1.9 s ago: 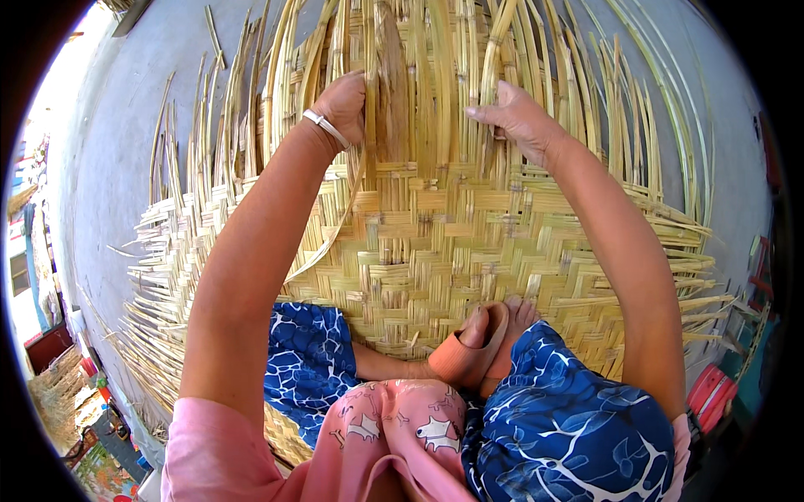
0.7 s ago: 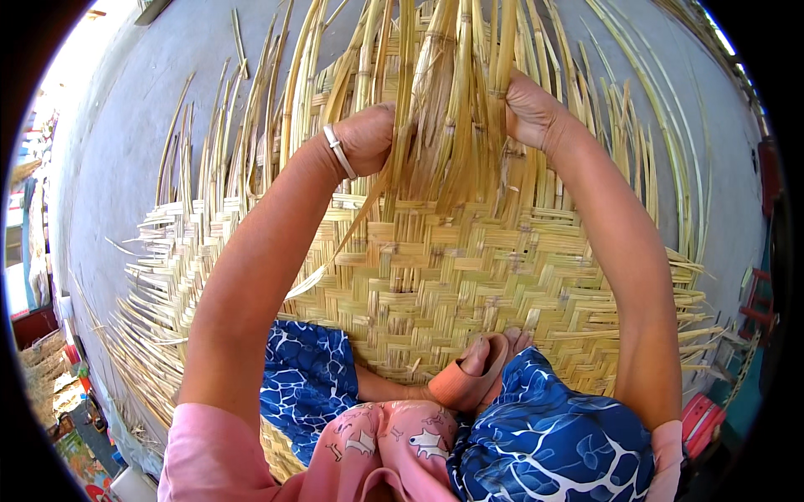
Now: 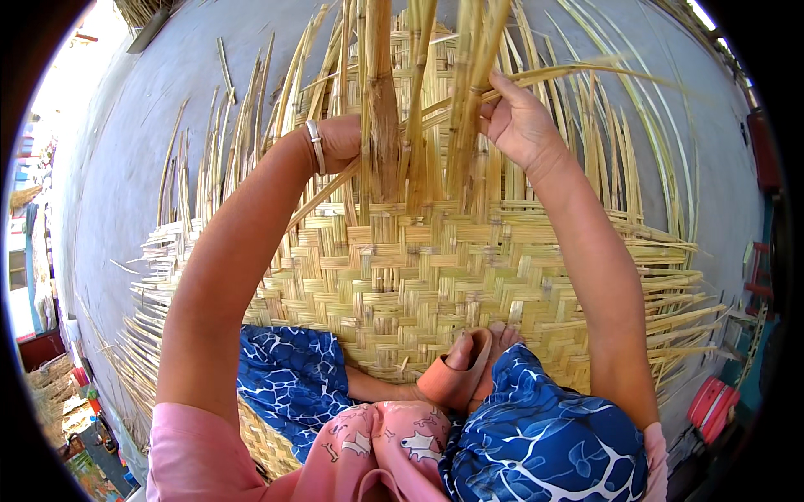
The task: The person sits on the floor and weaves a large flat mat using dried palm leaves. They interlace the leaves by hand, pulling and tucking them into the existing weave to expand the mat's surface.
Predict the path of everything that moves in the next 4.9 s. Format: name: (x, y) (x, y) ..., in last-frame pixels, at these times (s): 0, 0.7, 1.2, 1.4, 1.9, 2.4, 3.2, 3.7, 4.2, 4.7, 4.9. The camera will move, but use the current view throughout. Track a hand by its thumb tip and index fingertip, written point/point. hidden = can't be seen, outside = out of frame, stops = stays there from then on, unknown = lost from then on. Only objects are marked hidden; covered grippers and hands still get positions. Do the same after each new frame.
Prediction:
long dried palm strip: (433, 115) (482, 165) (479, 174) (478, 174) (478, 177) (483, 188) (480, 183) (480, 193) (478, 193) stops
wide bunch of dried palm leaves: (421, 88) (396, 112) (414, 119) stops
dried palm leaf strand: hidden hidden hidden hidden hidden hidden hidden hidden (477, 132) (483, 120) (479, 114)
left hand: (404, 138)/(414, 145) (359, 166)/(350, 172) (345, 171)/(331, 182) (343, 169)/(331, 178) (345, 172)/(330, 173) (352, 181)/(338, 179) (436, 207)/(428, 175) (434, 215)/(431, 186) (434, 214)/(436, 190) (476, 145)/(471, 142) (481, 139)/(469, 135)
right hand: (493, 72)/(475, 75) (531, 160)/(520, 160) (530, 173)/(512, 169) (533, 175)/(516, 171) (547, 181)/(532, 178) (551, 197)/(540, 193) (505, 179)/(496, 173) (508, 193)/(500, 186) (479, 214)/(489, 215) stops

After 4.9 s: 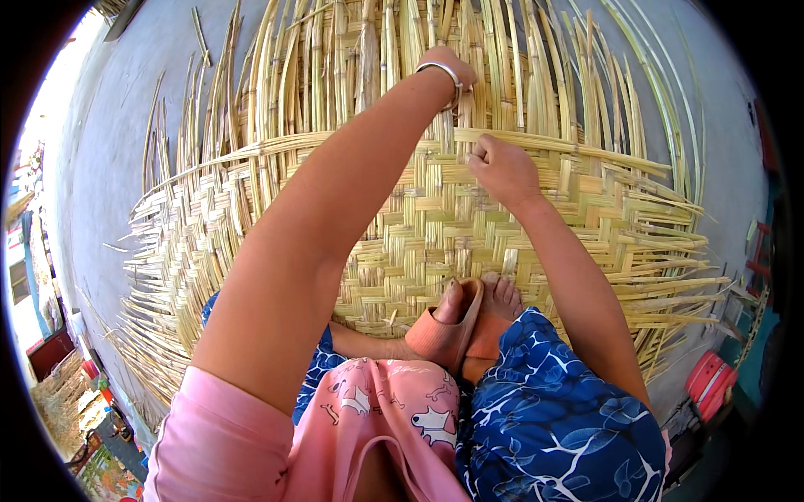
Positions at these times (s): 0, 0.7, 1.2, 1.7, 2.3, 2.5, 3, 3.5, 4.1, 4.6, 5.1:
dried palm leaf strand: (467, 56) (478, 68) (457, 63) (456, 66) (451, 76) (450, 80) (448, 82) (448, 75) (461, 73) (444, 76) (446, 79)
left hand: (472, 82)/(460, 80) (478, 95)/(466, 83) (455, 71)/(445, 53) (463, 85)/(444, 69) (448, 83)/(425, 69) (446, 106)/(434, 101) (438, 114)/(431, 114) (437, 119)/(431, 114) (441, 127)/(428, 116) (439, 121)/(427, 106) (410, 153)/(415, 127)
right hand: (475, 160)/(483, 160) (469, 163)/(478, 161) (461, 152)/(470, 150) (459, 154)/(474, 151) (449, 173)/(464, 166) (452, 172)/(463, 168) (453, 176)/(465, 172) (461, 169)/(467, 169) (473, 130)/(470, 128) (495, 142)/(489, 140) (591, 153)/(580, 152)

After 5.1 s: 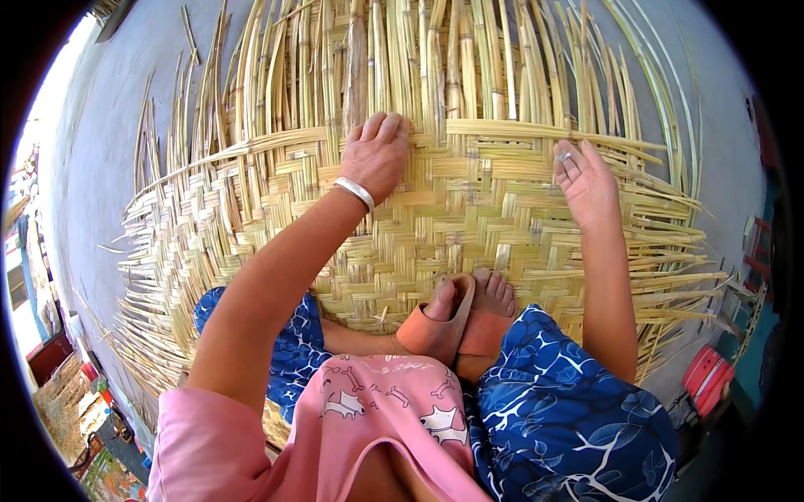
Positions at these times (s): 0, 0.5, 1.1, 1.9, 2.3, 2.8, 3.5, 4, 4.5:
long dried palm strip: (459, 127) (517, 129) (446, 99) (445, 103) (508, 103) (543, 121) (553, 131) (576, 135) (578, 134)
narrow bunch of dried palm leaves: hidden (537, 79) (535, 65) (544, 66) (545, 59) (540, 68) (540, 68) hidden hidden
left hand: (398, 146)/(403, 120) (500, 137)/(501, 117) (488, 105)/(469, 113) (487, 104)/(469, 113) (503, 118)/(492, 111) (502, 121)/(488, 111) (542, 124)/(534, 117) (565, 138)/(561, 124) (564, 136)/(563, 128)
right hand: (587, 142)/(576, 142) (603, 137)/(589, 135) (541, 83)/(539, 72) (546, 57)/(534, 59) (553, 67)/(554, 71) (581, 121)/(578, 127) (599, 135)/(591, 127) (634, 144)/(627, 140) (632, 136)/(624, 138)

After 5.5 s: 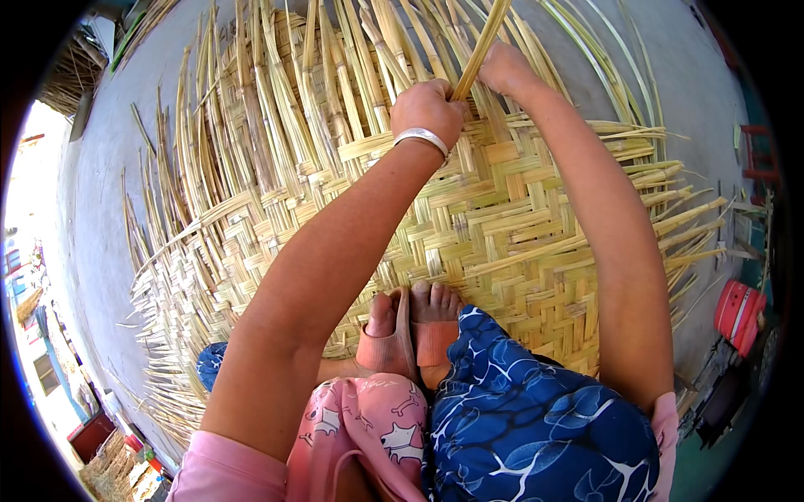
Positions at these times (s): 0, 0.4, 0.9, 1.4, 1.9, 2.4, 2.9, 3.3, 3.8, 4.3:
long dried palm strip: (461, 90) (460, 88) (460, 88) (461, 86) (455, 79) (449, 79) (442, 79) (463, 89) (494, 105) (498, 96)
narrow bunch of dried palm leaves: (485, 69) (489, 72) (490, 73) (489, 71) (482, 57) (479, 53) (478, 57) (484, 50) (475, 59) (475, 59)
left hand: (464, 106)/(449, 101) (464, 105)/(446, 101) (466, 105)/(449, 101) (464, 105)/(447, 101) (460, 101)/(443, 101) (457, 98)/(439, 101) (451, 96)/(433, 98) (465, 104)/(457, 103) (464, 105)/(460, 103) (458, 103)/(459, 98)
right hand: (471, 67)/(481, 57) (476, 66)/(491, 68) (480, 68)/(491, 67) (471, 61)/(466, 56) (462, 81)/(463, 76) (462, 84)/(466, 75) (471, 80)/(467, 77) (485, 74)/(476, 70) (513, 95)/(509, 88) (523, 84)/(517, 74)

